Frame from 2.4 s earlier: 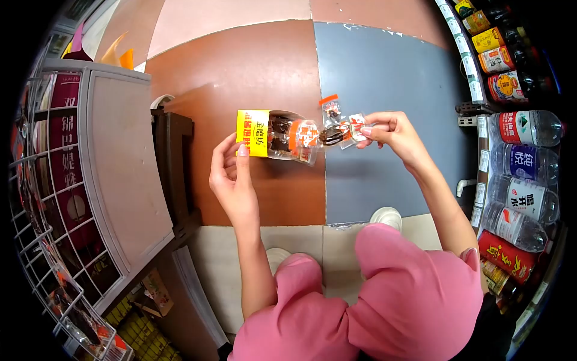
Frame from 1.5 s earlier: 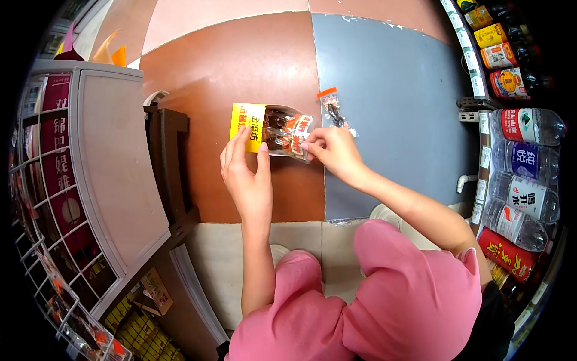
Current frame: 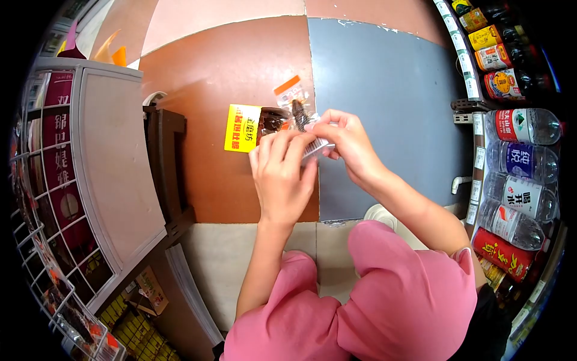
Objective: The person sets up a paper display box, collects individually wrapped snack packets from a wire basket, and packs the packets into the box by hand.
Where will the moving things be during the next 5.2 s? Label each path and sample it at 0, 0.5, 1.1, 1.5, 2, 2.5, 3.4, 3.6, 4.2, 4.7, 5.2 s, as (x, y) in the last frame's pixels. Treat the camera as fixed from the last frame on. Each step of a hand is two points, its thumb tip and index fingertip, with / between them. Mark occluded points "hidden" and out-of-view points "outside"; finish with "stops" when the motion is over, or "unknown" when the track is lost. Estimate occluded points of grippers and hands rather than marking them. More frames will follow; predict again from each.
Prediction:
yellow paper display box: (252, 129) (252, 129) (252, 129) (252, 129) (252, 129) (253, 131) (256, 129) (256, 129) (229, 138) (208, 164) (208, 159)
clear and orange snack packet: (300, 116) (292, 136) (291, 140) (296, 165) (307, 129) (302, 122) (282, 123) (281, 123) hidden hidden hidden
left hand: (310, 158)/(310, 136) (255, 146)/(253, 143) (252, 148)/(243, 137) (284, 163)/(280, 151) (279, 151)/(260, 133) (256, 150)/(231, 133) (264, 155)/(235, 132) (267, 155)/(235, 131) (252, 169)/(191, 133) (236, 207)/(173, 166) (219, 221)/(160, 182)
right hand: (308, 123)/(315, 133) (339, 105)/(333, 101) (330, 126)/(333, 123) (323, 150)/(312, 129) (344, 107)/(344, 109) (333, 131)/(334, 125) (302, 133)/(311, 140) (307, 123)/(318, 134) (177, 170)/(199, 153) unknown

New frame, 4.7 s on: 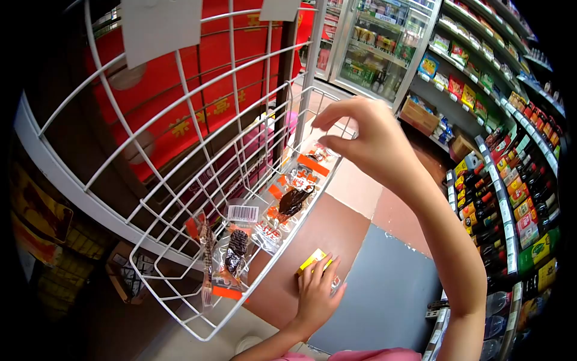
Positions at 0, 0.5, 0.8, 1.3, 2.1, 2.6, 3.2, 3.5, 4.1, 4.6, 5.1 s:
clear and orange snack packet: (291, 201) (292, 201) (298, 179) (388, 131) (337, 264) (344, 288) (340, 291) (343, 280) (330, 274) (330, 274) hidden
left hand: (344, 285)/(339, 259) (336, 286)/(330, 260) (339, 285)/(333, 260) (345, 284)/(340, 261) (346, 276)/(344, 279) (334, 293)/(333, 291) (328, 276)/(328, 274) (320, 275)/(316, 263) (321, 283)/(317, 264) (322, 284)/(318, 265) (330, 283)/(328, 259)
right hand: (325, 140)/(320, 124) (315, 157)/(312, 154) (322, 132)/(324, 130) (435, 125)/(434, 128) (356, 280)/(358, 280) (365, 270)/(364, 266) (361, 289)/(358, 291) (362, 288)/(360, 287) (343, 280)/(341, 279) (339, 281)/(344, 277) (365, 251)/(369, 244)

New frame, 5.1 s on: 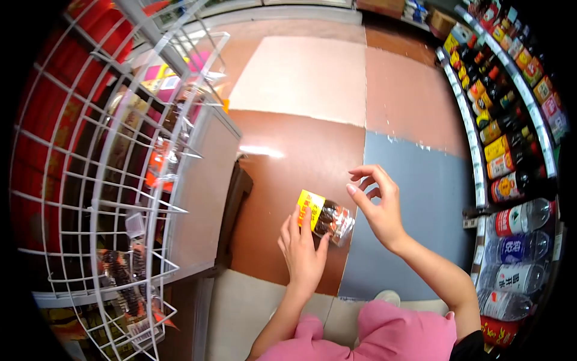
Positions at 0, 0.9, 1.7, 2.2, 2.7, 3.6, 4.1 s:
yellow paper display box: (316, 213) (292, 223) (289, 226) (291, 224) (316, 212) stops
clear and orange snack packet: (173, 140) (165, 147) (148, 129) outside (341, 242) (346, 229) (328, 224)
left hand: (324, 237)/(308, 208) (331, 246)/(311, 217) (329, 249)/(310, 219) (325, 242)/(311, 220) (331, 236)/(326, 226) (309, 224)/(301, 211) (315, 230)/(301, 213)
right hand: (348, 189)/(352, 175) (144, 151)/(128, 136) (136, 138)/(114, 132) unknown

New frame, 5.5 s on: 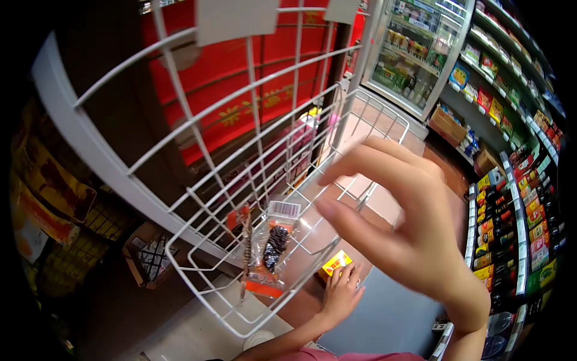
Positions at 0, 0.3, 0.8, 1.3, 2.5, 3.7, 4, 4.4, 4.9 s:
clear and orange snack packet: (246, 248) (246, 248) (244, 250) (263, 241) (457, 248) (369, 287) (367, 285) stops
clear and orange snack packet: (274, 248) (274, 248) (267, 262) hidden (431, 253) (402, 283) (396, 289) stops
left hand: (362, 288)/(360, 265) (362, 289)/(360, 268) (360, 293)/(359, 273) (360, 294)/(358, 275) (360, 291)/(362, 275) (364, 290)/(363, 283) (360, 289)/(360, 284) (357, 291)/(357, 286) (354, 281)/(355, 280)
right hand: (331, 212)/(339, 184) (258, 207)/(294, 197) (221, 221)/(279, 212) (268, 200)/(273, 198) (470, 240)/(473, 228) (388, 283)/(386, 278) (384, 279)/(382, 279) (389, 280)/(383, 285) (388, 281)/(381, 285)

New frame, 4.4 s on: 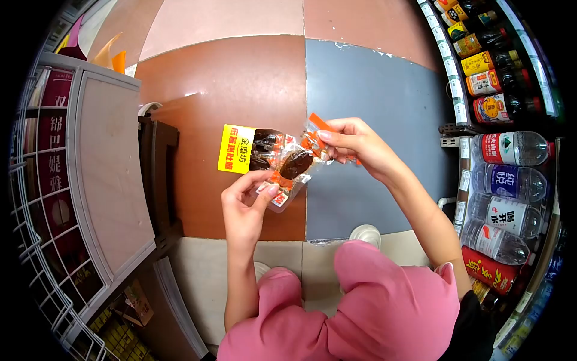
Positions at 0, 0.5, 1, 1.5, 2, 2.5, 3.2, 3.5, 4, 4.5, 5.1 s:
yellow paper display box: (245, 150) (245, 150) (245, 150) (245, 150) (248, 152) (246, 152) (245, 148) (263, 153) (267, 163) (267, 155) (262, 159)
clear and orange snack packet: (296, 163) (291, 163) (298, 168) (303, 146) (295, 148) (272, 142) hidden hidden hidden hidden hidden
left hand: (276, 185)/(274, 173) (256, 175)/(262, 169) (257, 174)/(271, 173) (306, 183)/(307, 181) (258, 176)/(237, 155) (264, 177)/(240, 154) (222, 160)/(208, 149) (255, 181)/(225, 166) (282, 189)/(221, 174) (291, 176)/(236, 153) (286, 175)/(234, 153)
right hand: (320, 134)/(318, 147) (320, 136)/(315, 148) (329, 133)/(318, 152) (318, 164)/(310, 171) (314, 147)/(316, 154) (277, 137)/(284, 144) (314, 125)/(301, 133) (300, 118)/(289, 111) (281, 175)/(276, 130) (279, 152)/(270, 131) (266, 182)/(250, 153)

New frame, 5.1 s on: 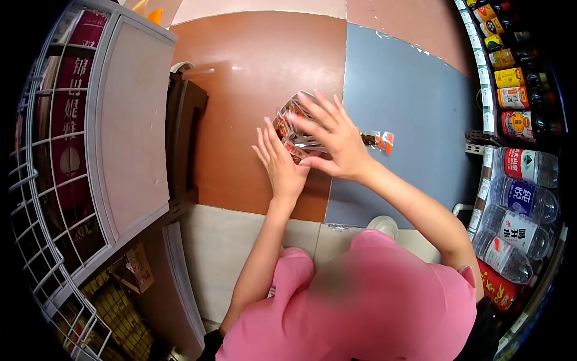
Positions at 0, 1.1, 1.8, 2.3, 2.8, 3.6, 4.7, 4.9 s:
left hand: (319, 150)/(269, 121) (321, 152)/(273, 123) (326, 152)/(274, 125) (321, 154)/(269, 127) (321, 148)/(264, 108) (318, 149)/(283, 110) (293, 163)/(264, 149) (293, 163)/(271, 149)
right hand: (302, 152)/(291, 119) (310, 126)/(303, 106) (310, 112)/(305, 108) (304, 128)/(294, 107) (297, 122)/(289, 105) (315, 132)/(302, 106) (299, 144)/(300, 140) (299, 142)/(301, 137)

